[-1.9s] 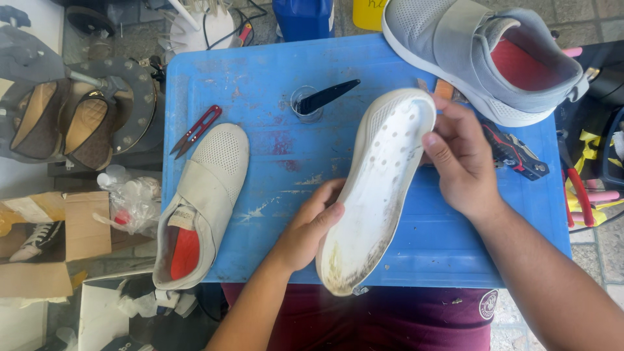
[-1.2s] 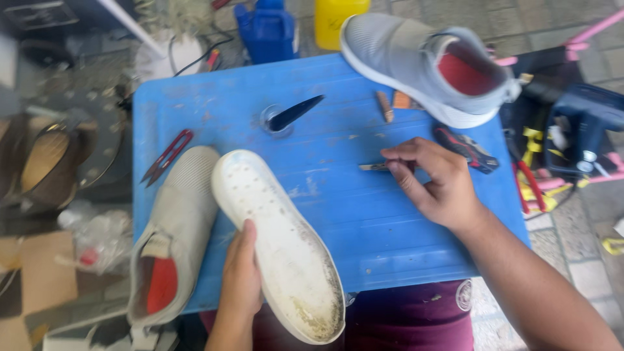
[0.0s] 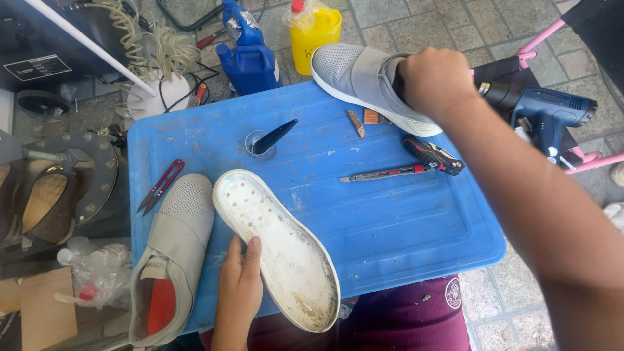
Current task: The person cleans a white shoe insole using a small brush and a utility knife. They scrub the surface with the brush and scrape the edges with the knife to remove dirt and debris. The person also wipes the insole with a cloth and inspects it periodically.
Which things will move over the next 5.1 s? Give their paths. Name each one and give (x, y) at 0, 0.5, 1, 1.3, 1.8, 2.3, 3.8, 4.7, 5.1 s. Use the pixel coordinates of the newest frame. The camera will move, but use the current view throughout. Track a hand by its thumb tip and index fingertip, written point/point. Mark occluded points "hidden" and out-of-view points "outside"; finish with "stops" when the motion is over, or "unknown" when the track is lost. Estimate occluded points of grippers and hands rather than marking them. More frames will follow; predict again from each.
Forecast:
white shoe sole: (278, 249) (276, 253) (280, 227) (280, 227) (280, 227) (280, 227) (280, 227) (280, 227) (228, 256)
small white cloth piece: hidden (415, 80) (419, 79) (444, 76) (450, 96) (361, 190) (238, 135) (240, 154) (233, 149)
left hand: (254, 238)/(260, 233) (261, 245)/(250, 259) (404, 151)/(403, 112) (425, 104)/(421, 77) (424, 111)/(428, 82) (353, 188)/(348, 172) (254, 167)/(236, 141) (236, 170)/(228, 146) (228, 181)/(225, 172)
right hand: (412, 84)/(417, 85) (421, 85)/(433, 74) (439, 75)/(426, 69) (459, 68)/(455, 44) (458, 101)/(469, 90) (356, 199)/(353, 183) (244, 128)/(236, 129) (243, 155)/(231, 146) (242, 151)/(227, 143)

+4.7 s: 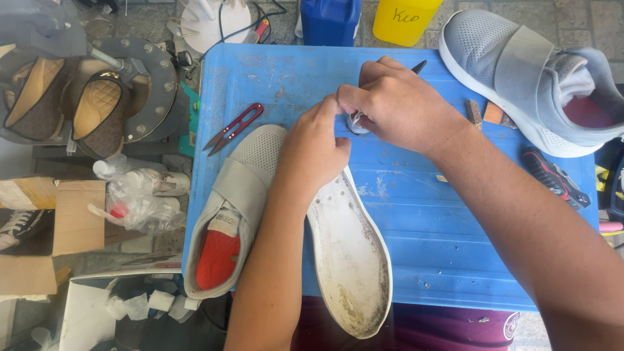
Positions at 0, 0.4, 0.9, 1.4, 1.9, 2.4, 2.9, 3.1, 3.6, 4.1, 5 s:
white shoe sole: (348, 244) (346, 240) (352, 218) (378, 222) (422, 201) (412, 195) (411, 191) stops
small white cloth piece: (357, 119) (365, 114) (404, 155) (425, 235) (433, 208) (440, 181) (439, 197) (442, 177) (432, 242) (429, 241) hidden
left hand: (345, 136)/(344, 106) (332, 146)/(328, 135) (331, 121)/(330, 126) (367, 143)/(379, 111) (466, 175)/(454, 122) (450, 164)/(436, 114) (444, 158)/(429, 114) (441, 158)/(429, 113) (443, 158)/(429, 111) (439, 157)/(423, 110) (442, 164)/(428, 109)
right hand: (357, 121)/(353, 108) (372, 119)/(363, 106) (411, 169)/(407, 155) (423, 244)/(421, 231) (445, 230)/(447, 219) (441, 193)/(447, 184) (452, 200)/(445, 185) (439, 184)/(443, 168) (438, 260)/(433, 245) (431, 255)/(433, 240) (433, 252)/(435, 243)

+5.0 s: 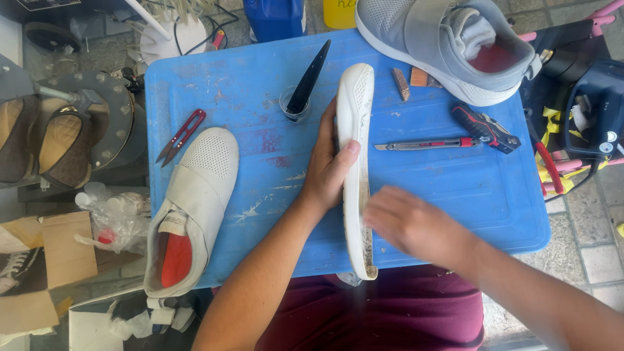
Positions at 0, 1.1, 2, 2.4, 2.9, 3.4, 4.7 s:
white shoe sole: (356, 173) (359, 172) (343, 163) (342, 164) (338, 163) (346, 166) (366, 188)
small white cloth piece: hidden (378, 195) hidden hidden hidden (365, 172) hidden
left hand: (356, 145)/(342, 95) (356, 153)/(343, 98) (347, 183)/(321, 113) (351, 183)/(312, 116) (344, 186)/(309, 117) (344, 180)/(315, 109) (371, 158)/(367, 125)
right hand: (371, 230)/(370, 221) (379, 213)/(374, 203) (380, 215)/(372, 204) (389, 254)/(387, 248) (392, 239)/(386, 229) (369, 185)/(368, 175) (371, 203)/(376, 195)

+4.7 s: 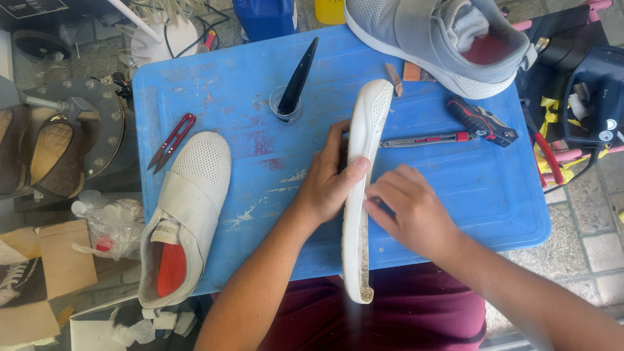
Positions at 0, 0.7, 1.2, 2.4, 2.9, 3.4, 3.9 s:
white shoe sole: (360, 191) (356, 200) (354, 199) (347, 177) (345, 178) (334, 204) (327, 208)
small white cloth piece: hidden hidden hidden (368, 214) (376, 165) (384, 115) (364, 134)
slim red and silver utility knife: (427, 139) (427, 139) (427, 139) (427, 139) (427, 139) (427, 139) (402, 148)
left hand: (363, 161)/(360, 125) (364, 162)/(358, 135) (362, 160)/(358, 135) (340, 159)/(339, 110) (337, 176)/(335, 120) (333, 164)/(329, 101) (340, 177)/(332, 99)
right hand: (366, 206)/(371, 198) (368, 176)/(367, 168) (369, 161)/(371, 151) (370, 224)/(376, 215) (365, 286)/(360, 281) (394, 128)/(396, 110) (398, 160)/(399, 143)

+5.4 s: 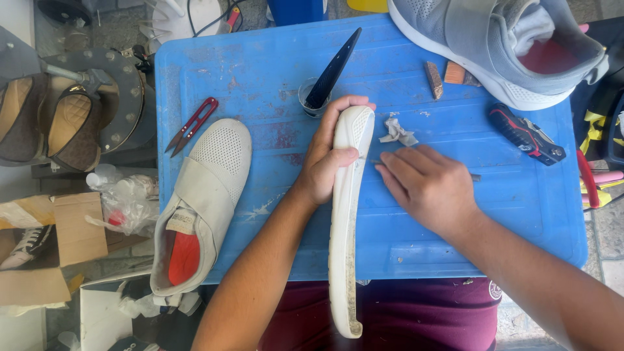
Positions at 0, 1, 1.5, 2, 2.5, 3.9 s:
left hand: (351, 153)/(362, 100) (351, 153)/(362, 100) (351, 153)/(362, 99) (350, 153)/(361, 101) (349, 152)/(359, 98) (344, 153)/(345, 98)
right hand: (380, 168)/(385, 160) (381, 168)/(386, 160) (376, 173)/(380, 166) (376, 173)/(380, 163) (372, 177)/(375, 168) (377, 181)/(379, 171)

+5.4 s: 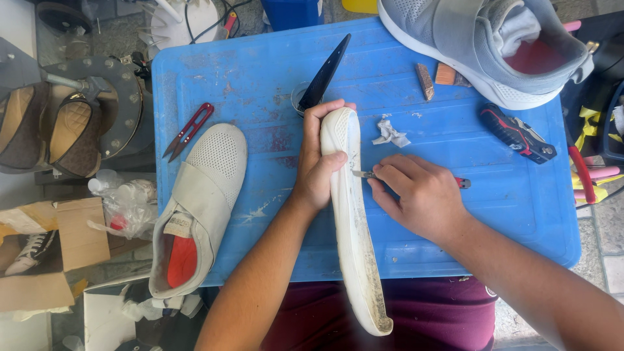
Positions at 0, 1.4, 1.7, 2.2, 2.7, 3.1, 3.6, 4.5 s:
right hand: (373, 181)/(380, 174) (372, 180)/(380, 173) (370, 179)/(379, 171) (372, 184)/(352, 165) (374, 177)/(366, 165) (374, 180)/(370, 169) (371, 178)/(369, 168) (376, 174)/(374, 164)

